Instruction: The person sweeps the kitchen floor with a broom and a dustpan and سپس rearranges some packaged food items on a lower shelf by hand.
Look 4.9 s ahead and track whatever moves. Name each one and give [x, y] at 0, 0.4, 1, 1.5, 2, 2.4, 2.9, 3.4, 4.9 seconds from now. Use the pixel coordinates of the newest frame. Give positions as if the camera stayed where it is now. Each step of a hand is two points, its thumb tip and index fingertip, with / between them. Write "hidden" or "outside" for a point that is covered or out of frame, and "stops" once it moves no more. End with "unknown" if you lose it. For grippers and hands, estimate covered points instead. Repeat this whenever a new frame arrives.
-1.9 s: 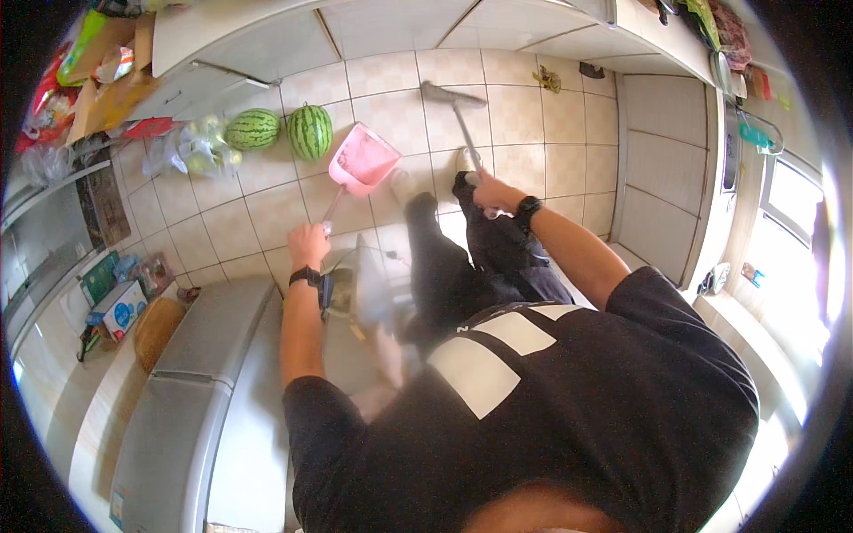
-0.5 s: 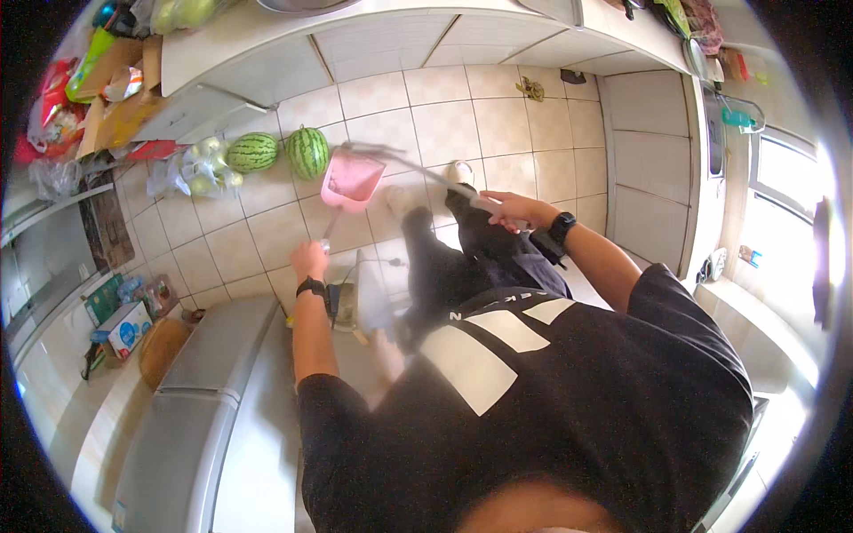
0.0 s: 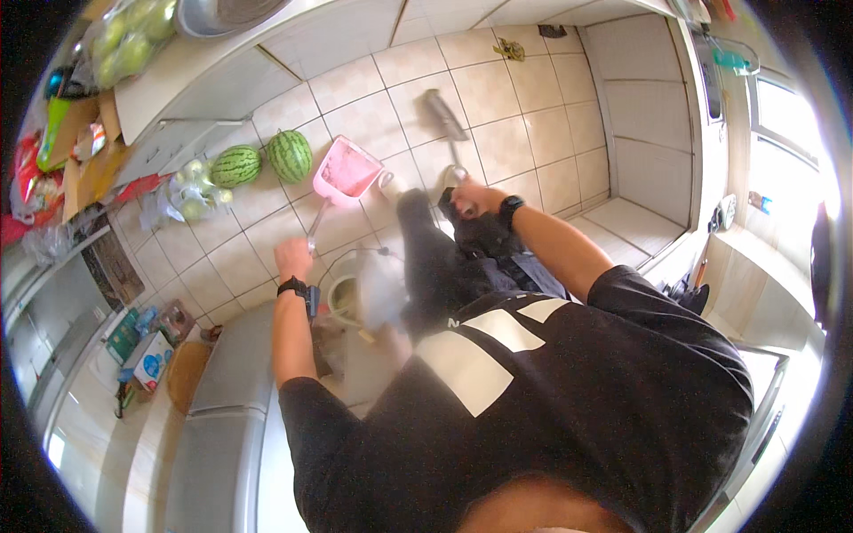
grey long-handled broom: [450, 144] [394, 172] [527, 181] [513, 172] [612, 158] [614, 208] [630, 193] [650, 144] [624, 89]
pink dustpan with handle: [344, 176] [348, 176] [373, 181] [405, 172] [457, 137] [519, 102] [596, 84] [609, 90] [607, 70]
left hand: [308, 253]/[306, 251] [304, 257]/[299, 254] [318, 248]/[310, 243] [342, 250]/[326, 254] [387, 188]/[369, 194] [470, 99]/[451, 97] [569, 71]/[559, 62] [591, 68]/[581, 59] [587, 66]/[581, 62]
right hand: [454, 206]/[451, 201] [460, 223]/[448, 210] [539, 223]/[538, 218] [525, 191]/[519, 189] [601, 209]/[598, 191] [600, 213]/[601, 217] [624, 189]/[624, 193] [644, 148]/[642, 150] [617, 93]/[616, 95]

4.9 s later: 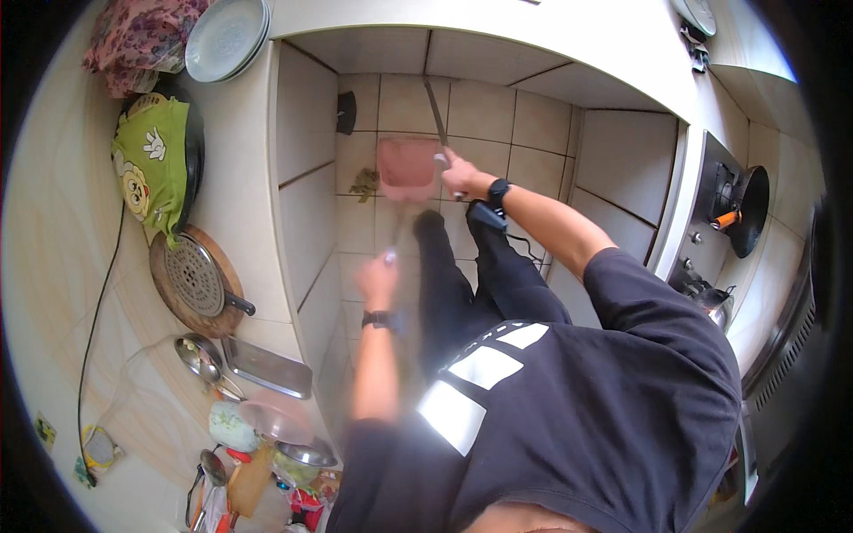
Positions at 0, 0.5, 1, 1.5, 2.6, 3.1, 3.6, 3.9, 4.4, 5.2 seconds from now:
grey long-handled broom: [441, 133] [441, 140] [417, 121] [504, 137] [441, 161] [558, 170] [473, 138] [455, 177] [456, 130] [583, 193]
pink dustpan with handle: [407, 172] [401, 177] [412, 177] [420, 168] [397, 143] [397, 142] [405, 142] [406, 146] [390, 161] [404, 175]
left hand: [394, 258]/[390, 252] [395, 264]/[389, 259] [397, 269]/[390, 264] [389, 251]/[380, 243] [360, 190]/[355, 190] [362, 193]/[357, 189] [361, 192]/[356, 192] [366, 200]/[362, 199] [362, 216]/[352, 217] [378, 254]/[370, 249]
right hand: [443, 178]/[448, 148] [483, 220]/[469, 185] [468, 175]/[456, 154] [543, 220]/[536, 190] [498, 233]/[488, 201] [549, 207]/[552, 200] [464, 197]/[475, 175] [512, 244]/[499, 214] [462, 195]/[462, 172] [569, 223]/[570, 218]

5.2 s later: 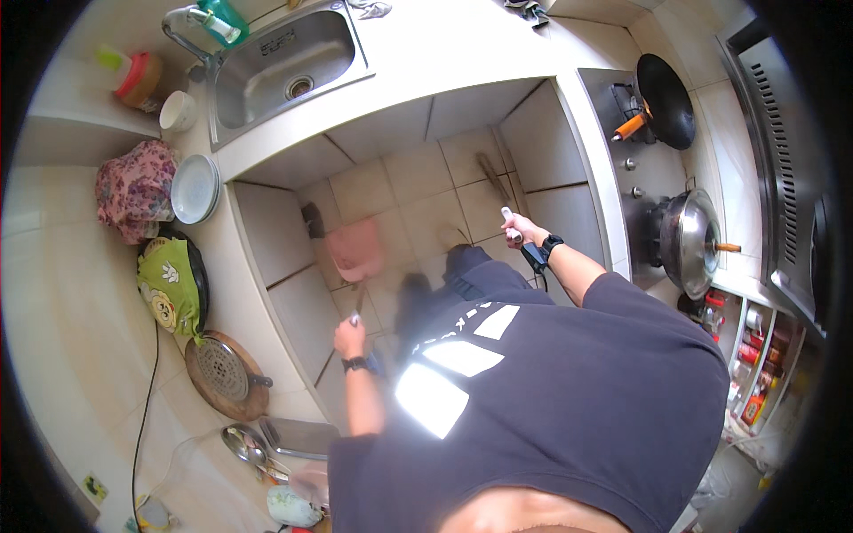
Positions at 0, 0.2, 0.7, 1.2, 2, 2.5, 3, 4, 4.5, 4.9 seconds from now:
grey long-handled broom: [501, 195] [513, 197] [510, 191] [477, 231] [442, 458] [465, 469] [469, 460] [523, 472] [548, 464] [556, 460]
pink dustpan with handle: [356, 253] [357, 268] [404, 320] [436, 349] [445, 386] [444, 409] [437, 386] [493, 434] [524, 431] [530, 428]
left hand: [360, 321]/[354, 320] [379, 346]/[373, 345] [443, 391]/[445, 394] [490, 411]/[497, 411] [473, 442]/[475, 440] [472, 464]/[477, 464] [468, 466]/[468, 467] [535, 482]/[537, 483] [551, 484]/[555, 480] [556, 478]/[560, 475]
right hand: [503, 225]/[503, 221] [504, 206]/[507, 206] [491, 216]/[495, 215] [477, 246]/[484, 245] [453, 482]/[456, 473] [483, 488]/[483, 482] [481, 504]/[480, 497] [511, 523]/[510, 515] [458, 516]/[457, 508] [453, 516]/[451, 509]

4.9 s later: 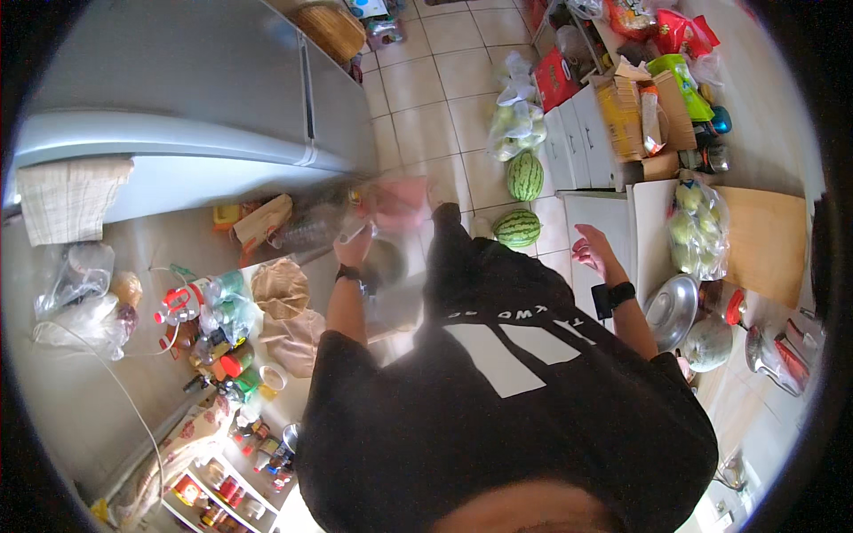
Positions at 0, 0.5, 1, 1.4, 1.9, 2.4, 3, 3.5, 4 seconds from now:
grey long-handled broom: [365, 213] [363, 227] [361, 231] [356, 234] [343, 236] [343, 236] hidden hidden hidden
left hand: [372, 223]/[363, 218] [357, 244]/[356, 239] [344, 259]/[339, 250] [353, 264]/[333, 257] [338, 265]/[319, 276] [383, 244]/[378, 240] [389, 151]/[388, 146] [389, 103]/[390, 100] [391, 16]/[393, 21]
right hand: [581, 227]/[576, 227] [564, 187]/[564, 186] [545, 164]/[546, 161] [520, 144]/[520, 142] [534, 148]/[535, 147] [557, 178]/[557, 179] [595, 159]/[587, 159] [622, 111]/[629, 117] [609, 115]/[631, 115]

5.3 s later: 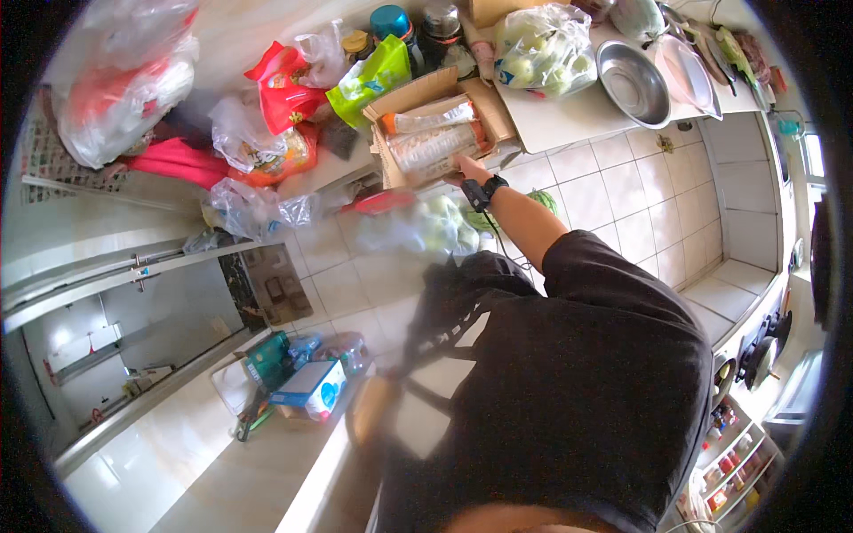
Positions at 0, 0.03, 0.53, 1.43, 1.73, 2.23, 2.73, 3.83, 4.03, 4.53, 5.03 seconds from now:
cardboard box of packaged food: [435, 131] [430, 133] [412, 145] [439, 162] [440, 150] [430, 128] stops
translucent white plastic bag: [243, 131] [243, 131] [243, 131] [243, 131] [243, 131] [243, 131] [243, 131] [243, 131] [236, 122] [265, 135] [281, 190]
left hand: [396, 376]/[394, 368] [396, 378]/[394, 370] [391, 378]/[389, 369] [391, 375]/[390, 367] [393, 367]/[393, 358] [387, 360]/[382, 353] [342, 302]/[339, 295] [288, 162]/[291, 151] [257, 132]/[245, 111] [263, 157]/[265, 152] [290, 218]/[285, 210]
right hand: [452, 160]/[448, 164] [452, 162]/[448, 165] [458, 175]/[456, 173] [464, 202]/[462, 201] [452, 194]/[460, 187] [443, 154]/[443, 158] [515, 226]/[513, 226] [539, 282]/[538, 275] [551, 259]/[552, 243] [526, 362]/[524, 357] [518, 283]/[516, 271]

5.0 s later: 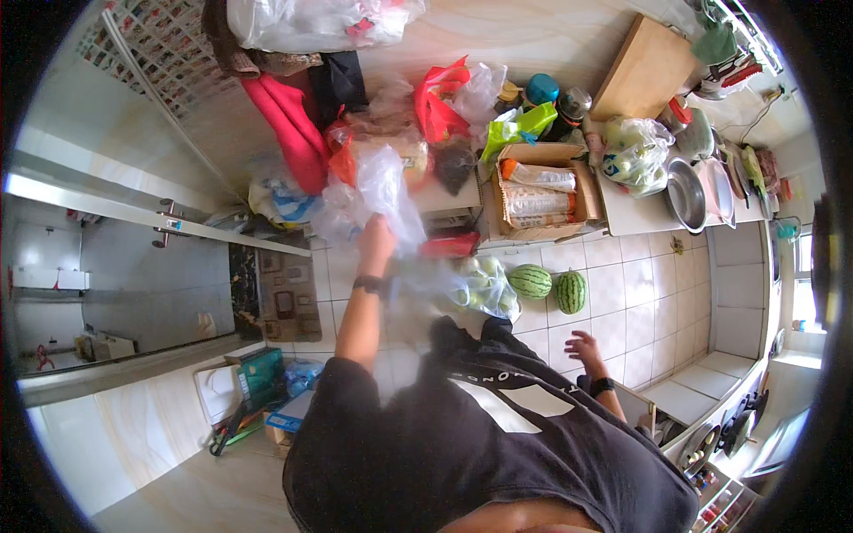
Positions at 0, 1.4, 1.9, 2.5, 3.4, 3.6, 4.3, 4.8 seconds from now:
translucent white plastic bag: [386, 197] [452, 297] [411, 312] [356, 330] [339, 264] [346, 243] [254, 186] [277, 151]
left hand: [388, 229]/[384, 220] [418, 321]/[400, 300] [417, 316]/[402, 294] [354, 310]/[352, 289] [360, 269]/[350, 253] [371, 253]/[361, 229] [262, 193]/[257, 192] [297, 164]/[289, 152]
right hand: [573, 343]/[571, 334] [481, 268]/[471, 259] [428, 312]/[415, 293] [411, 325]/[405, 299] [373, 262]/[364, 261] [371, 246]/[360, 242] [407, 226]/[397, 226] [451, 311]/[436, 312]

